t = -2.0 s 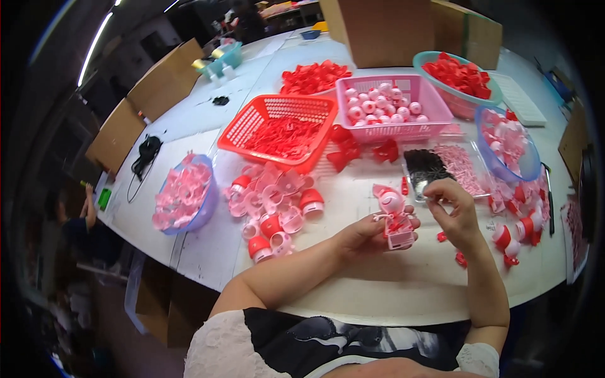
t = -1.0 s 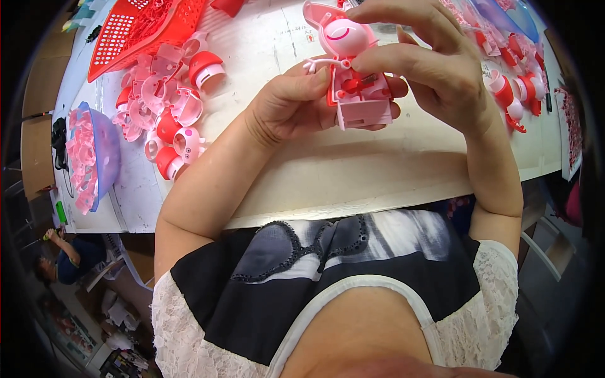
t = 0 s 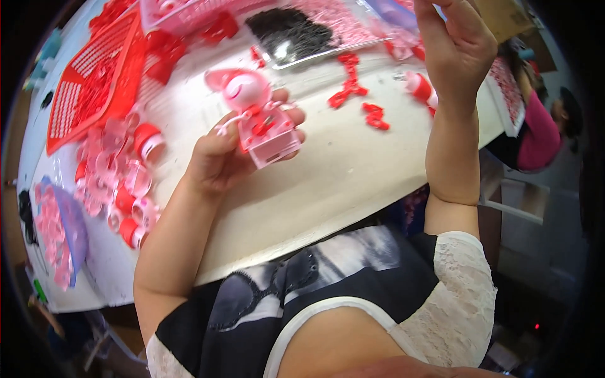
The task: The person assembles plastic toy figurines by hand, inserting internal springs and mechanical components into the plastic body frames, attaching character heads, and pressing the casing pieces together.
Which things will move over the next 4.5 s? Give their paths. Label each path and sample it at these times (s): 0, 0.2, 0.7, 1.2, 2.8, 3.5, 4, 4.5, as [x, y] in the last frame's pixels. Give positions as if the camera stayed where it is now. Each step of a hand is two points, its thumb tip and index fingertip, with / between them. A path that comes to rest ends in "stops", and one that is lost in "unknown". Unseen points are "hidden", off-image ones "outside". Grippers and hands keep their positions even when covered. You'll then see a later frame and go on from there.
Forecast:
pink and red pig toy front body with mechanism: [257, 118] [255, 113] [249, 110] [249, 108] [225, 111] [229, 115] [233, 119] [237, 118]
pink and red pig toy back shell: hidden hidden hidden hidden [337, 64] [269, 80] [270, 84] [269, 88]
left hand: [226, 131]/[286, 95] [230, 124]/[280, 89] [227, 122]/[269, 87] [228, 121]/[271, 87] [218, 123]/[239, 85] [238, 124]/[245, 101] [246, 134]/[249, 105] [250, 134]/[251, 107]
right hand: [443, 17]/[473, 23] [462, 23]/[453, 11] [425, 59]/[429, 48] [420, 57]/[426, 56] [335, 108]/[335, 64] [287, 108]/[273, 84] [286, 117]/[274, 86] [282, 124]/[271, 87]

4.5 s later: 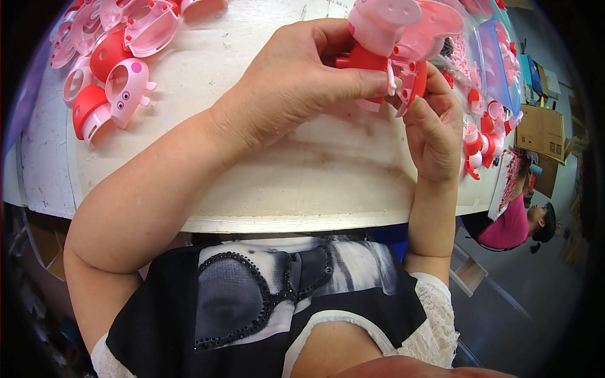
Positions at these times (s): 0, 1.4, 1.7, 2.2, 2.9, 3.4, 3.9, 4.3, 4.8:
pink and red pig toy front body with mechanism: [374, 52] [374, 49] [373, 50] [374, 46] [373, 43] [379, 35] [393, 70] [404, 80] [403, 76]
pink and red pig toy back shell: [418, 57] [408, 49] [406, 51] [409, 44] [406, 46] [454, 61] [447, 80] [439, 99] [425, 129]
left hand: [393, 84]/[389, 54] [399, 59]/[391, 55] [402, 59]/[392, 56] [397, 57]/[390, 49] [405, 98]/[390, 50] [402, 82]/[396, 29] [398, 129]/[405, 72] [396, 136]/[410, 88] [399, 130]/[408, 83]
right hand: [414, 101]/[405, 54] [417, 74]/[395, 53] [417, 73]/[392, 55] [419, 69]/[392, 53] [415, 82]/[409, 51] [459, 96]/[452, 66] [446, 118]/[471, 93] [424, 107]/[429, 81] [424, 111]/[422, 76]

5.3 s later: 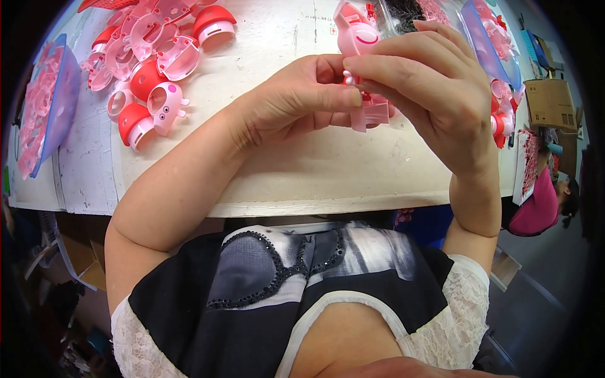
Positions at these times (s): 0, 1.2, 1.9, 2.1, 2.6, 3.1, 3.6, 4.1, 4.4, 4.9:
pink and red pig toy front body with mechanism: [362, 64] [352, 55] [350, 55] [347, 48] [343, 47] [349, 50] [346, 47] [344, 41] [340, 43] [354, 56]
pink and red pig toy back shell: [397, 104] [397, 104] [397, 104] [397, 104] [385, 91] [387, 93] [409, 80] [418, 92] [406, 99] [424, 55]
left hand: [369, 100]/[386, 74] [361, 79]/[375, 40] [348, 72]/[367, 48] [338, 55]/[368, 36] [350, 62]/[367, 30] [357, 72]/[372, 36] [355, 67]/[371, 37] [354, 57]/[367, 32] [351, 61]/[364, 32] [369, 80]/[375, 48]
right hand: [376, 86]/[363, 61] [414, 96]/[415, 66] [399, 81]/[362, 59] [408, 74]/[373, 46] [385, 112]/[398, 76] [383, 113]/[397, 76] [407, 105]/[421, 80] [418, 115]/[434, 88] [414, 124]/[426, 92] [439, 85]/[412, 56]

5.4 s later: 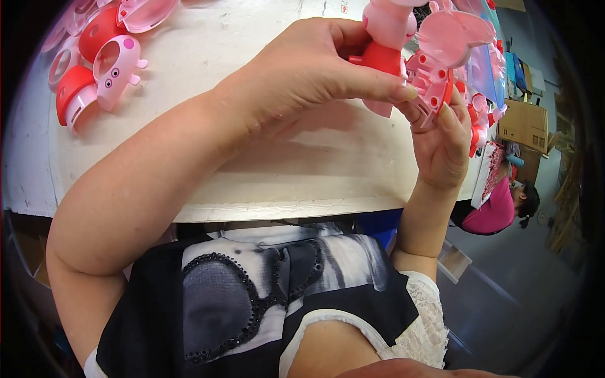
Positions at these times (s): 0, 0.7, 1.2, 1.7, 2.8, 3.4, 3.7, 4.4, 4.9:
pink and red pig toy front body with mechanism: [386, 51] [383, 52] [384, 48] [384, 46] [380, 40] [378, 37] [371, 18] [345, 22] [351, 26]
pink and red pig toy back shell: [440, 62] [432, 57] [426, 55] [422, 51] [409, 43] [405, 41] [403, 20] [341, 23] [334, 32]
left hand: [417, 95]/[404, 70] [412, 99]/[401, 68] [414, 87]/[402, 66] [414, 73]/[405, 59] [402, 52]/[396, 51] [399, 48]/[393, 48] [390, 33]/[389, 23] [377, 47]/[352, 22] [388, 79]/[353, 14]
right hand: [448, 108]/[425, 62] [424, 99]/[415, 60] [417, 90]/[414, 53] [419, 88]/[413, 52] [417, 68]/[397, 49] [404, 68]/[394, 46] [403, 59]/[407, 33] [346, 77]/[394, 26] [364, 104]/[366, 38]

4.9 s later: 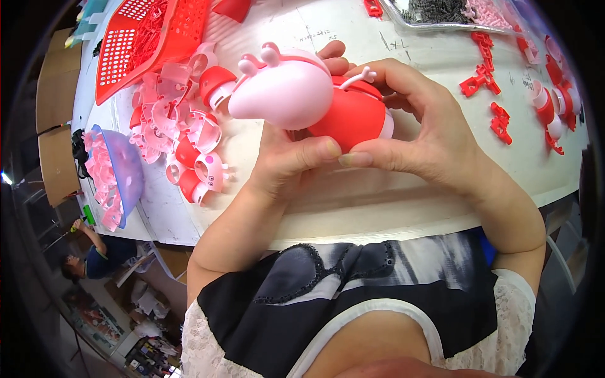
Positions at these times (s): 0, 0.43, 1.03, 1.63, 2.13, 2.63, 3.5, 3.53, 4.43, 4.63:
pink and red pig toy front body with mechanism: [320, 94] [325, 86] [324, 85] [334, 82] [350, 66] [356, 66] [340, 86] [340, 82] [353, 46] [358, 35]
pink and red pig toy back shell: [317, 102] [321, 93] [321, 92] [334, 85] [362, 60] [369, 60] [338, 92] [339, 89] [371, 34] [374, 19]
left hand: [343, 148]/[335, 58] [343, 130]/[335, 66] [344, 124]/[338, 64] [345, 107]/[351, 68] [366, 115]/[360, 60] [356, 100]/[364, 61] [359, 127]/[339, 64] [358, 124]/[341, 64] [286, 76]/[348, 49] [332, 89]/[332, 53]
right hand: [356, 160]/[353, 79] [356, 151]/[353, 84] [356, 148]/[349, 75] [360, 123]/[353, 84] [391, 74]/[366, 70] [394, 81]/[368, 63] [366, 150]/[367, 81] [365, 148]/[370, 82] [380, 88]/[389, 28] [393, 62]/[378, 35]

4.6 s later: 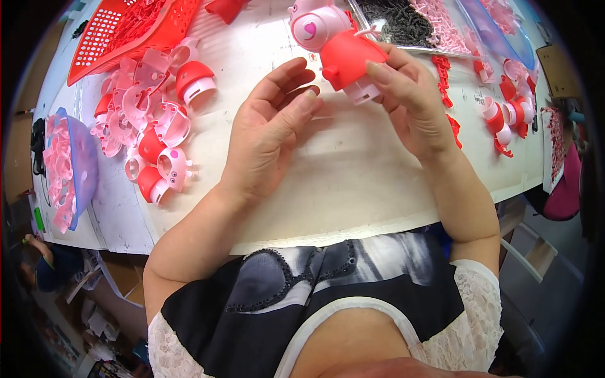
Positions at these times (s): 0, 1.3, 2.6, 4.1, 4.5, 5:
pink and red pig toy front body with mechanism: [338, 47] [310, 97] [314, 101] [345, 80] [327, 99] [311, 109]
pink and red pig toy back shell: [355, 36] [336, 83] [333, 89] hidden [352, 90] [337, 99]
left hand: [310, 91]/[308, 62] [319, 118]/[313, 79] [328, 127]/[322, 85] [328, 120]/[316, 64] [329, 126]/[324, 72] [331, 133]/[321, 78]
right hand: [368, 71]/[353, 51] [328, 151]/[330, 76] [354, 110]/[352, 94] [359, 100]/[330, 78] [336, 136]/[337, 78] [325, 155]/[324, 91]

